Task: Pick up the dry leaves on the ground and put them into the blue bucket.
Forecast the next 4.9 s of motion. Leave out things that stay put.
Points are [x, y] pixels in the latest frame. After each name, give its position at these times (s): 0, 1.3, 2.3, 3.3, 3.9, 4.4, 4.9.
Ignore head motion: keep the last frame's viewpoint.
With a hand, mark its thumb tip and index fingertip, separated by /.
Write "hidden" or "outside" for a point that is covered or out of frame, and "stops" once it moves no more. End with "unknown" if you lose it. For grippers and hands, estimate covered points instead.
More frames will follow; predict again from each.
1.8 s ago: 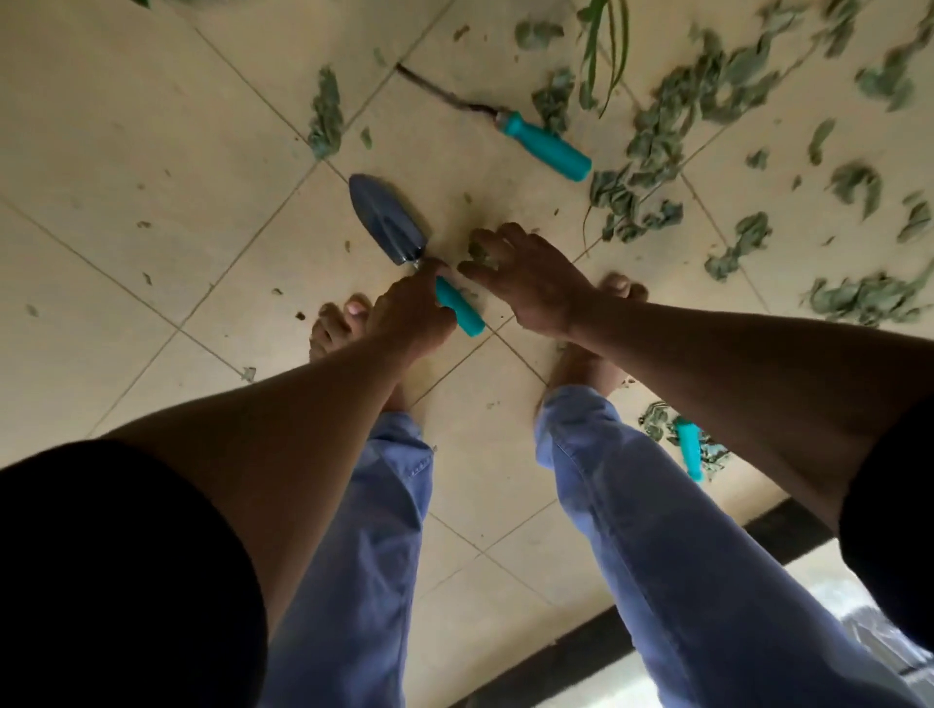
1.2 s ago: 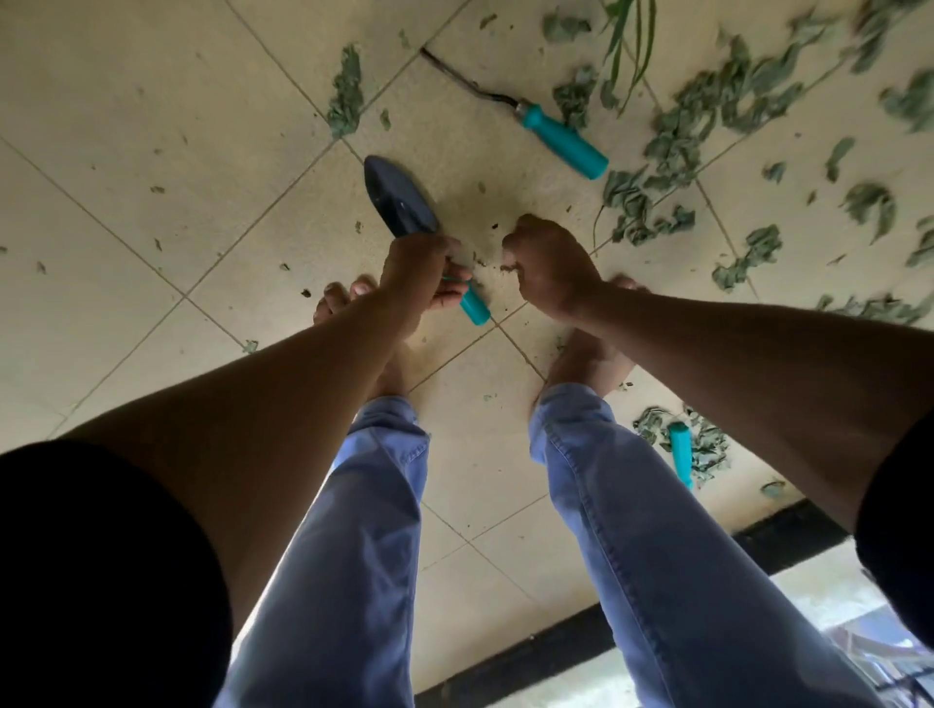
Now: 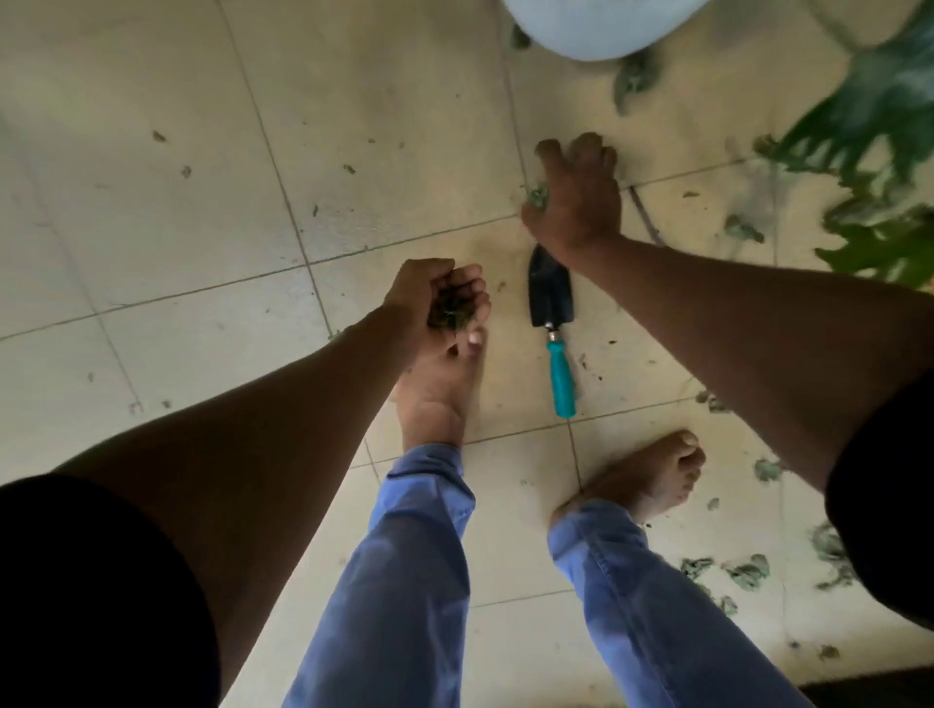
bunch of dry green leaves: [451, 307] [467, 262] [472, 269] [421, 247] [427, 259] [418, 260] [480, 308]
left hand: [453, 274]/[477, 281] [473, 236]/[495, 238] [477, 240]/[503, 236] [418, 218]/[445, 218] [427, 229]/[454, 230] [419, 232]/[446, 234] [476, 285]/[507, 286]
right hand: [535, 207]/[549, 157] [602, 103]/[660, 62] [503, 259]/[490, 233] [500, 132]/[518, 67] [575, 161]/[595, 128] [529, 127]/[505, 105] [565, 254]/[560, 239]

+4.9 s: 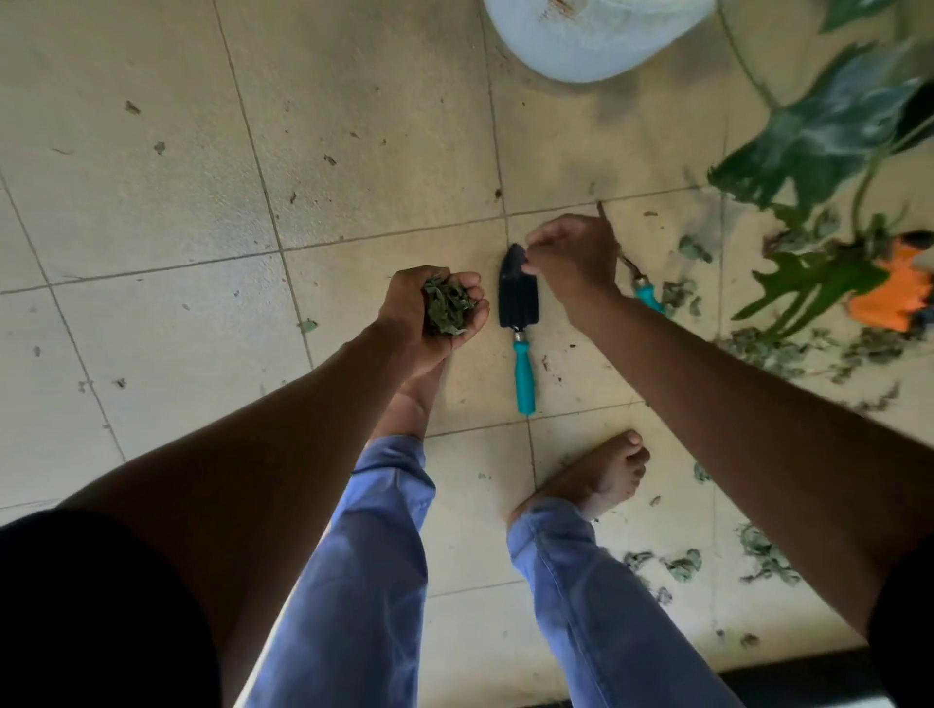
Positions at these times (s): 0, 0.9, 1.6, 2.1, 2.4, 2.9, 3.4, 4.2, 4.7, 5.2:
bunch of dry green leaves: [447, 305] [613, 394] [630, 426] [645, 413] [654, 406] [602, 389] [608, 379] [646, 383] [646, 354] [627, 357]
left hand: [445, 282]/[473, 286] [624, 369]/[643, 379] [641, 407]/[659, 419] [675, 401]/[683, 418] [665, 382]/[686, 400] [617, 367]/[632, 380] [624, 359]/[640, 368] [660, 371]/[680, 390] [662, 330]/[676, 346] [644, 334]/[655, 348]
right hand: [529, 260]/[526, 245] [685, 425]/[703, 398] [677, 431]/[667, 419] [666, 449]/[657, 421] [734, 445]/[738, 412] [625, 404]/[651, 386] [640, 394]/[648, 375] [666, 398]/[675, 389] [692, 338]/[720, 275] [708, 335]/[687, 316]

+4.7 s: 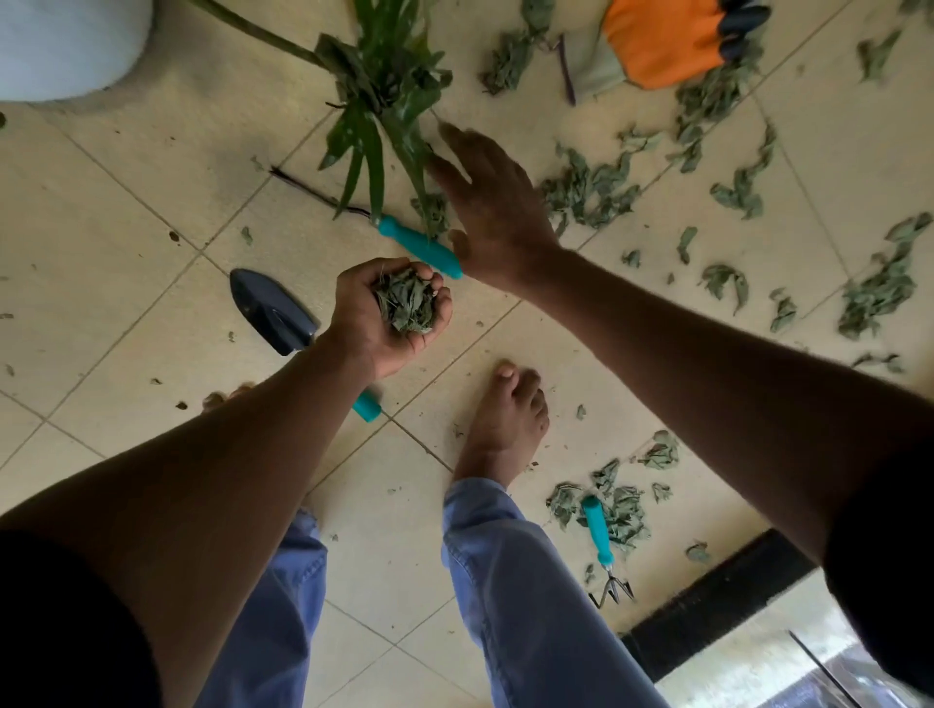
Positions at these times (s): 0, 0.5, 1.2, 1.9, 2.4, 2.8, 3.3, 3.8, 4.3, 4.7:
bunch of dry green leaves: [406, 301] [383, 319] [466, 284] [470, 300] [455, 305] [451, 308] [451, 312] [466, 298] [469, 301] [476, 307]
left hand: [409, 264]/[428, 273] [390, 282]/[404, 292] [470, 262]/[497, 270] [468, 261]/[487, 271] [460, 265]/[475, 277] [455, 272]/[472, 281] [465, 276]/[484, 284] [468, 256]/[483, 273] [474, 259]/[487, 275] [482, 264]/[495, 281]
right hand: [465, 244]/[437, 160] [483, 227]/[460, 219] [472, 337]/[450, 303] [546, 301]/[536, 264] [559, 251]/[528, 205] [534, 255]/[518, 248] [466, 312]/[456, 311] [521, 303]/[512, 260] [562, 280]/[603, 147] [592, 275]/[573, 224]

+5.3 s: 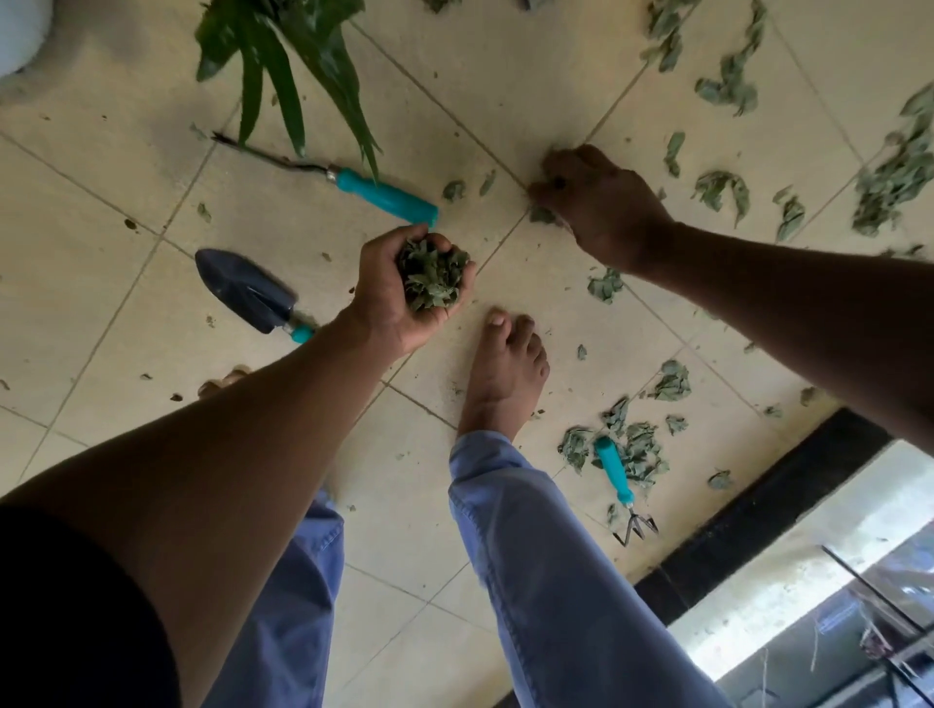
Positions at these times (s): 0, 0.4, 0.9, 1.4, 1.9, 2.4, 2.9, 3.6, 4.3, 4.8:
bunch of dry green leaves: [432, 273] [436, 294] [449, 301] [460, 370] [540, 549] [512, 452] [537, 400] [488, 390] [577, 424] [664, 428]
left hand: [434, 231]/[442, 245] [436, 252]/[447, 267] [450, 240]/[499, 266] [493, 262]/[486, 342] [578, 428]/[591, 477] [550, 413]/[544, 441] [576, 369]/[565, 390] [527, 361]/[516, 382] [605, 375]/[628, 411] [660, 402]/[699, 463]
right hand: [581, 208]/[546, 181] [559, 208]/[540, 204] [477, 331]/[462, 329] [502, 444]/[464, 370] [621, 669]/[625, 594] [553, 474]/[600, 463] [539, 413]/[576, 381] [536, 403]/[530, 375] [606, 444]/[610, 416] [674, 457]/[680, 426]

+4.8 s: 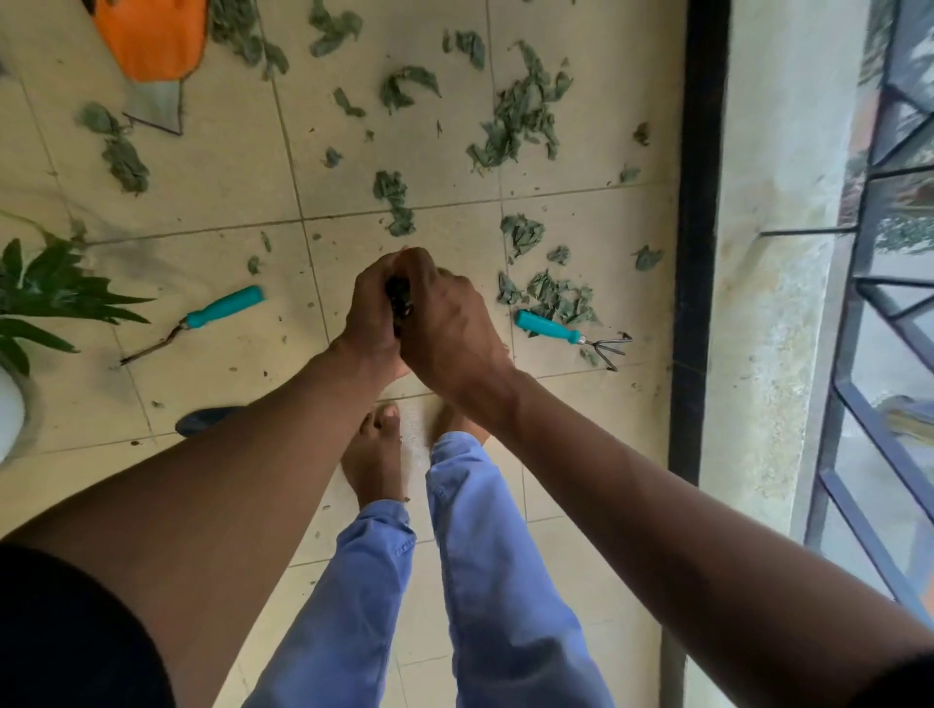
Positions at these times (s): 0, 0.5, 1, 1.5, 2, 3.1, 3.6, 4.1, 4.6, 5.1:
bunch of dry green leaves: [398, 299] [463, 285] [489, 254] [494, 313] [509, 317] [475, 316] [452, 328] [470, 326] [452, 292] [437, 290]
hand rake with teal handle: [572, 336] [572, 336] [572, 336] [573, 346] [608, 395] stops
left hand: [404, 282]/[426, 301] [484, 230]/[507, 250] [511, 216]/[509, 234] [516, 282]/[515, 299] [538, 289]/[533, 304] [503, 287]/[497, 304] [479, 298]/[472, 315] [492, 294]/[489, 311] [469, 258]/[503, 276] [454, 261]/[461, 291]
right hand: [419, 310]/[408, 288] [497, 295]/[483, 274] [571, 264]/[558, 248] [569, 349]/[564, 330] [582, 395]/[585, 382] [531, 327]/[541, 276] [537, 311]/[530, 279] [536, 304]/[533, 299] [465, 300]/[460, 297] [453, 299]/[455, 279]

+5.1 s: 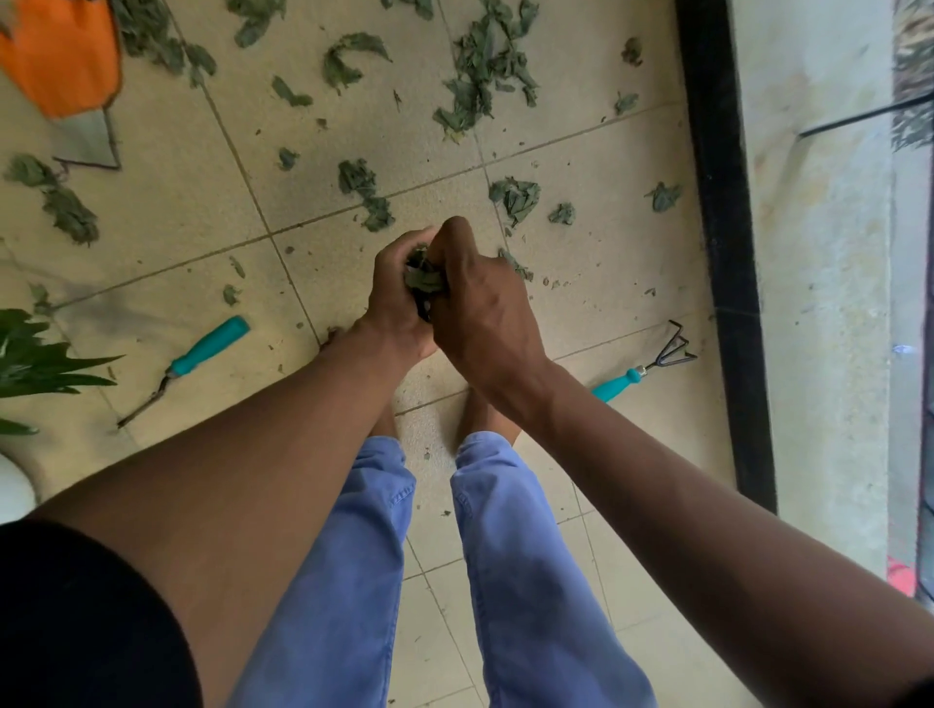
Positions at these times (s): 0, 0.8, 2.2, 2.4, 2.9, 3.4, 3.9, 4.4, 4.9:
bunch of dry green leaves: [423, 279] [443, 283] [430, 264] [434, 271] [454, 284] [458, 259] outside outside outside
left hand: [438, 242]/[450, 273] [458, 239]/[478, 267] [443, 220]/[442, 239] [448, 227]/[445, 247] [465, 241]/[465, 259] [451, 205]/[498, 211] unknown
right hand: [444, 286]/[442, 261] [464, 292]/[465, 284] [506, 221]/[511, 155] [511, 220]/[488, 177] [514, 232]/[517, 228] [480, 272]/[463, 225] unknown

